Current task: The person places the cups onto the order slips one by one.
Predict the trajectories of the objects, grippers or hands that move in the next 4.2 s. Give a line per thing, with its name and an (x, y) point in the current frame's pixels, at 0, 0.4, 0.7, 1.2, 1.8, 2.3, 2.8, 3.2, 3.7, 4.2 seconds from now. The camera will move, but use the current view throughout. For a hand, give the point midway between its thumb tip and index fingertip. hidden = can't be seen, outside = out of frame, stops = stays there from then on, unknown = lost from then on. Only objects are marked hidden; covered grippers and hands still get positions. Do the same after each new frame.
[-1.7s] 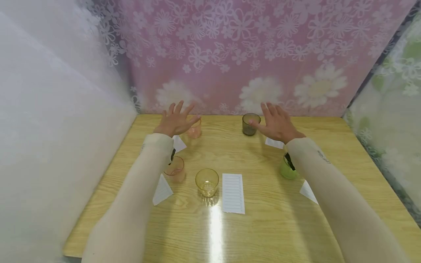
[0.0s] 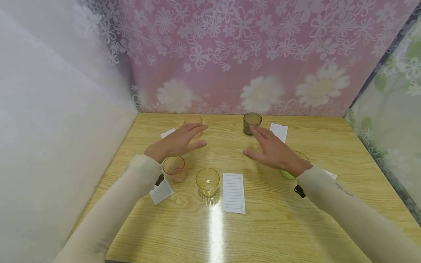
yellow glass cup: (208, 182) (208, 182) (208, 182) (208, 182) (208, 182) (208, 182) (208, 181) (212, 180) (226, 178) (235, 179)
left hand: (212, 134) (213, 142) (213, 148) (214, 157) (216, 170) (216, 179) (215, 180) (220, 179) (234, 177) (243, 178)
right hand: (252, 139) (250, 147) (249, 158) (249, 170) (247, 182) (245, 189) (246, 190) (246, 188) stops

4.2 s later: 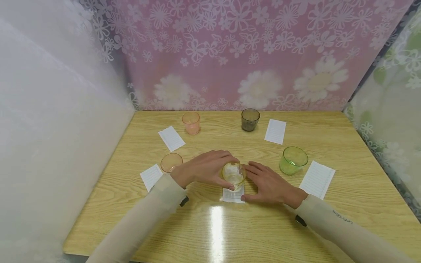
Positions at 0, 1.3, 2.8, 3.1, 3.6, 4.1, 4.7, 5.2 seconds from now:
yellow glass cup: (234, 176) (231, 171) (224, 171) stops
left hand: (241, 175) (240, 169) (178, 142) (167, 143) (158, 150) (153, 162) (152, 175) (152, 178)
right hand: (246, 182) (244, 178) (221, 154) (213, 151) (200, 147) (186, 148) (175, 151) (173, 153)

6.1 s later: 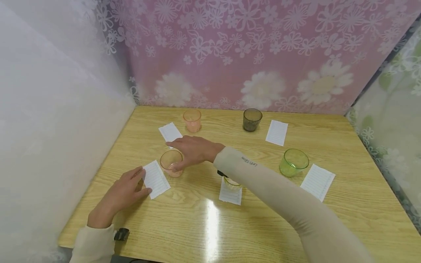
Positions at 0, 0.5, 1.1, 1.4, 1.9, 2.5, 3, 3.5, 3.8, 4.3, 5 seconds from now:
pink glass cup: (172, 163) (172, 163) (172, 163) (171, 161) (170, 159) (168, 163) (167, 172) stops
white lined order slip: (156, 179) (156, 179) (156, 178) (157, 177) (162, 178) (167, 182) stops
left hand: (152, 180) (152, 181) (152, 180) (154, 177) (160, 175) (167, 176) (169, 178) (170, 178) (170, 177) (166, 172) (165, 149)
right hand: (174, 155) (171, 158) (175, 160) (176, 157) (174, 157) (173, 163) (171, 169) (170, 172) (170, 172) (170, 156) (191, 127)

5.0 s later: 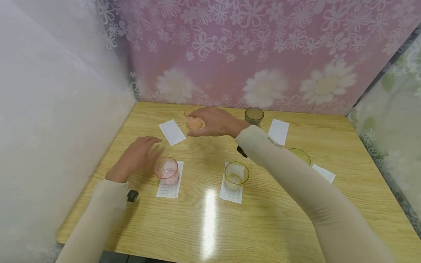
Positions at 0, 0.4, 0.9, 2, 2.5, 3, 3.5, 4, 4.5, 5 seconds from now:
pink glass cup: (193, 120) (193, 120) (193, 120) (193, 120) (193, 120) (192, 118) (192, 119) (192, 120) (187, 121) (182, 125)
white lined order slip: (172, 132) (172, 132) (172, 132) (172, 131) (173, 132) (172, 132) (172, 132) (174, 133) (177, 135) (178, 139)
left hand: (166, 146) (167, 136) (167, 131) (173, 130) (174, 131) (173, 133) (172, 132) (175, 133) (178, 135) (179, 136)
right hand: (193, 125) (200, 115) (204, 113) (203, 113) (199, 115) (200, 117) (200, 119) (200, 118) (196, 120) (192, 124)

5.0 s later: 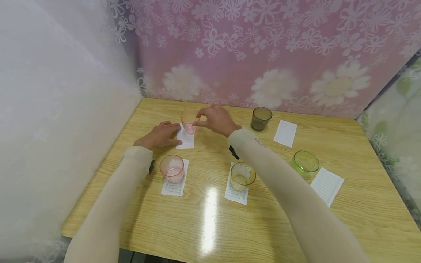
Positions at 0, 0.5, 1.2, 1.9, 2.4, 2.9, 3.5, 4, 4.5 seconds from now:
pink glass cup: (190, 123) (188, 127) (186, 133) stops
left hand: (186, 134) (187, 137) (187, 139) (188, 138) (184, 138) (184, 127) (218, 124) (246, 147) (256, 148)
right hand: (200, 122) (197, 128) (195, 131) (194, 132) (200, 121) (218, 112) (239, 124) (249, 153) (247, 175)

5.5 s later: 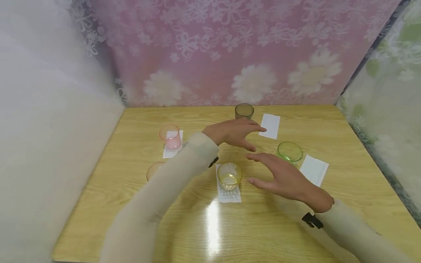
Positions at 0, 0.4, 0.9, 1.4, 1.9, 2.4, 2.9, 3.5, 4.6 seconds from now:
green glass cup: (289, 153) (289, 153) (289, 153) (289, 153) (289, 153) (289, 153) (292, 156) (289, 155) (304, 164)
white lined order slip: (314, 170) (314, 170) (314, 170) (314, 170) (314, 170) (315, 174) (316, 174) (316, 176) (306, 179)
left hand: (265, 140) (275, 140) (284, 141) (293, 144) (296, 150) (297, 153) (296, 153) (292, 152) (308, 162)
right hand: (251, 168) (286, 158) (318, 151) (324, 163) (322, 172) (320, 175) (320, 177) (320, 176) (305, 171)

